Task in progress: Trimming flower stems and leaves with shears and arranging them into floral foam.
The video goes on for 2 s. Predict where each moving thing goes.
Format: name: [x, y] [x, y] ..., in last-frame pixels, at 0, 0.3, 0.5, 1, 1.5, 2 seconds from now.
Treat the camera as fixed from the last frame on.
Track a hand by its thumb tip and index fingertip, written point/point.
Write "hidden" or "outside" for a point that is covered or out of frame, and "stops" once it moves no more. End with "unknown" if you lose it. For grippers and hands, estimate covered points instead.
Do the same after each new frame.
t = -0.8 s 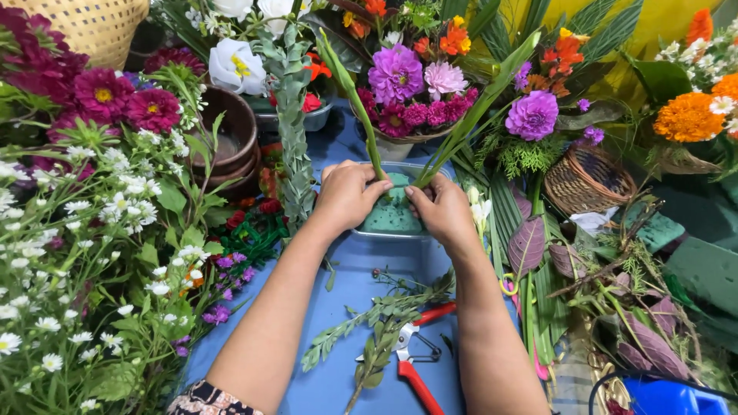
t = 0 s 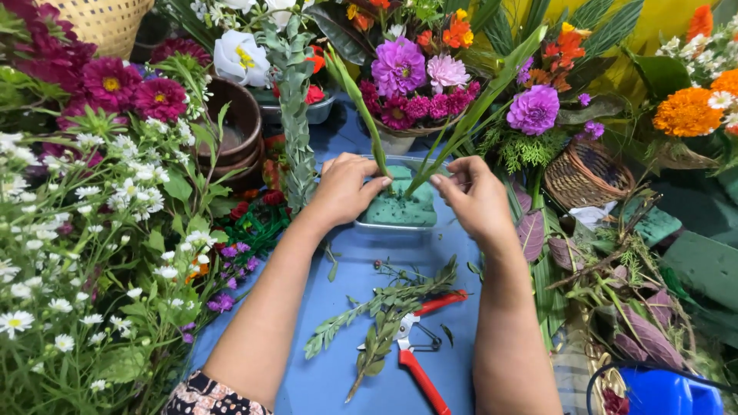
gray-green eucalyptus sprig: [352, 314] [352, 314] [352, 314] [373, 320] [493, 169] [477, 129]
left hand: [385, 182]/[385, 179] [387, 187]/[381, 186] [381, 190]/[378, 175] [370, 214]/[372, 190] [375, 212]/[376, 197] [386, 213]/[377, 189]
right hand: [435, 183]/[449, 176] [442, 233]/[439, 226] [428, 290]/[421, 275] [429, 278]/[427, 274] [457, 215]/[455, 206] [411, 195]/[412, 196]

